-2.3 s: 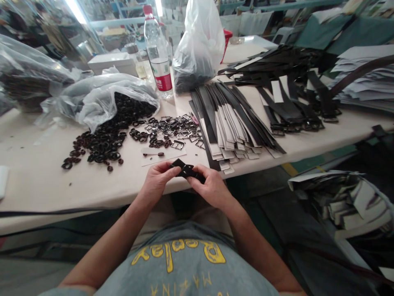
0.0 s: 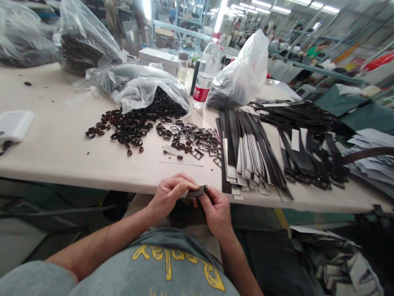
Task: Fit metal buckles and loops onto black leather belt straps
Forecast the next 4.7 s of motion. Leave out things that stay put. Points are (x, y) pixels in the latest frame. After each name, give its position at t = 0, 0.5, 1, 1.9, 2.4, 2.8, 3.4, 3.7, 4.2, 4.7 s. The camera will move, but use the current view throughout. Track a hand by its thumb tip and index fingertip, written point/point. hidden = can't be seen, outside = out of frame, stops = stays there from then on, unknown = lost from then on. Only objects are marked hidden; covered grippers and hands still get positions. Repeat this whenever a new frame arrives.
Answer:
black leather belt strap: (196, 193) (193, 210) (202, 205) (195, 159) (207, 152) (209, 145) (200, 144) stops
metal buckle: (204, 191) (193, 205) (178, 194) (184, 178) (199, 179) (202, 174) (199, 177) (198, 177) hidden hidden
dark belt loop: hidden hidden (199, 204) (193, 162) (204, 162) (207, 156) (200, 154) (198, 155) stops
dark belt loop: hidden hidden hidden hidden hidden hidden hidden (167, 136) (179, 159) (185, 161)
left hand: (190, 185)/(197, 191) (190, 209)/(189, 202) (175, 192)/(171, 191) (186, 187)/(187, 184) (203, 187)/(201, 184) (204, 182)/(203, 180) (167, 139)/(169, 138) (168, 140)/(168, 139) (182, 159)/(186, 152) unknown
right hand: (199, 190)/(199, 202) (195, 205)/(199, 216) (226, 209)/(223, 208) (185, 191)/(187, 182) (202, 175)/(191, 177) (205, 165)/(197, 167) (198, 166)/(194, 171) (197, 167)/(193, 172) (195, 167)/(192, 171) (193, 170)/(192, 173)

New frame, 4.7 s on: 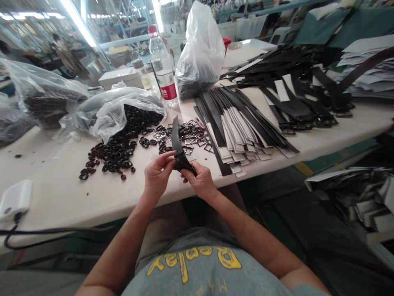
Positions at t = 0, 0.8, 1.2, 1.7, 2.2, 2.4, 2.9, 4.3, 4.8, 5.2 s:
black leather belt strap: (177, 143) (175, 145) (175, 146) (176, 145) (178, 142) (178, 141) (166, 147) (165, 148) (175, 147) (176, 146)
dark belt loop: (171, 164) (181, 163) (182, 166) (185, 169) (186, 164) (186, 163) hidden hidden (183, 165) (184, 164)

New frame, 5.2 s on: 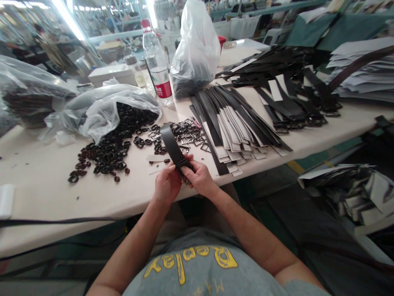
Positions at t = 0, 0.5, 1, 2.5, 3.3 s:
black leather belt strap: (172, 146) (163, 152) (211, 109) (226, 93) hidden
left hand: (176, 165)/(186, 156) (179, 169)/(181, 165) (168, 174)/(170, 167) (172, 178)/(176, 173) (163, 182)/(167, 177)
right hand: (180, 167)/(181, 169) (175, 177)/(177, 170) (227, 132)/(226, 129) (239, 103)/(243, 98) (205, 204)/(203, 190)

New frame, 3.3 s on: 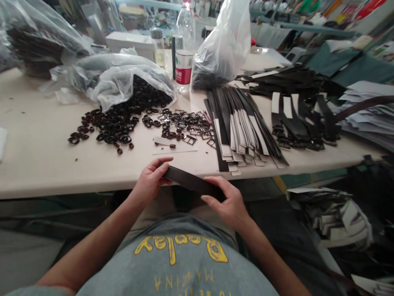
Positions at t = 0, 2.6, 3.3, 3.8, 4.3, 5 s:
black leather belt strap: (195, 183) (201, 168) (201, 168) (192, 156) (190, 155) (190, 169)
dark belt loop: hidden hidden (123, 135) (152, 134) (174, 144) (176, 165)
right hand: (204, 193)/(205, 180) (198, 168)/(200, 170) (199, 168)/(200, 170) (192, 158)/(192, 159) (190, 158)/(189, 159) (190, 169)/(191, 174)

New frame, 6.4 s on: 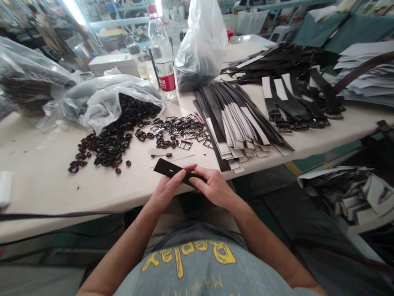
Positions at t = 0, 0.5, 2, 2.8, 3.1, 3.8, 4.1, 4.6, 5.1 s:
black leather belt strap: (183, 174) (184, 172) (191, 166) (192, 167) (191, 170) (187, 182) (187, 178) (188, 174) (190, 169)
metal buckle: hidden hidden (158, 127) (157, 137) (168, 155) (172, 163) (177, 164) (179, 165) (191, 171)
left hand: (183, 169)/(190, 166) (180, 169)/(180, 172) (160, 125)/(158, 129) (155, 138)/(153, 138) (164, 153)/(164, 152) (169, 159)/(167, 157) (173, 161)/(172, 162) (172, 163)/(174, 166) (187, 170)/(186, 172)
right hand: (191, 179)/(189, 182) (188, 176)/(186, 172) (191, 168)/(193, 174) (192, 168)/(193, 175) (191, 172)/(193, 179) (189, 183)/(191, 190) (189, 180)/(192, 188) (191, 177)/(193, 183) (192, 175)/(191, 181)

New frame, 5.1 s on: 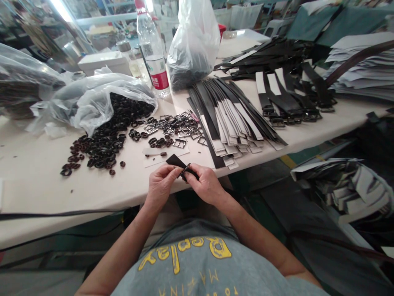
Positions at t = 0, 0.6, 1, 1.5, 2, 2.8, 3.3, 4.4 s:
black leather belt strap: (184, 168) (182, 167) (178, 169) (178, 170) (178, 169) (188, 176) (188, 186) (172, 136)
metal buckle: (185, 169) (184, 172) (183, 176) (184, 176) (183, 175) (193, 167) (187, 178) (173, 162)
left hand: (181, 168)/(180, 171) (183, 167)/(174, 155) (179, 167)/(174, 161) (181, 171)/(173, 166) (176, 169)/(175, 167) (171, 176)/(185, 172) (185, 192)/(188, 180) (177, 166)/(178, 173)
right hand: (186, 173)/(186, 179) (186, 175)/(184, 180) (183, 177)/(185, 183) (182, 179)/(186, 187) (183, 177)/(183, 183) (187, 170)/(192, 181) (193, 183)/(199, 190) (183, 174)/(182, 168)

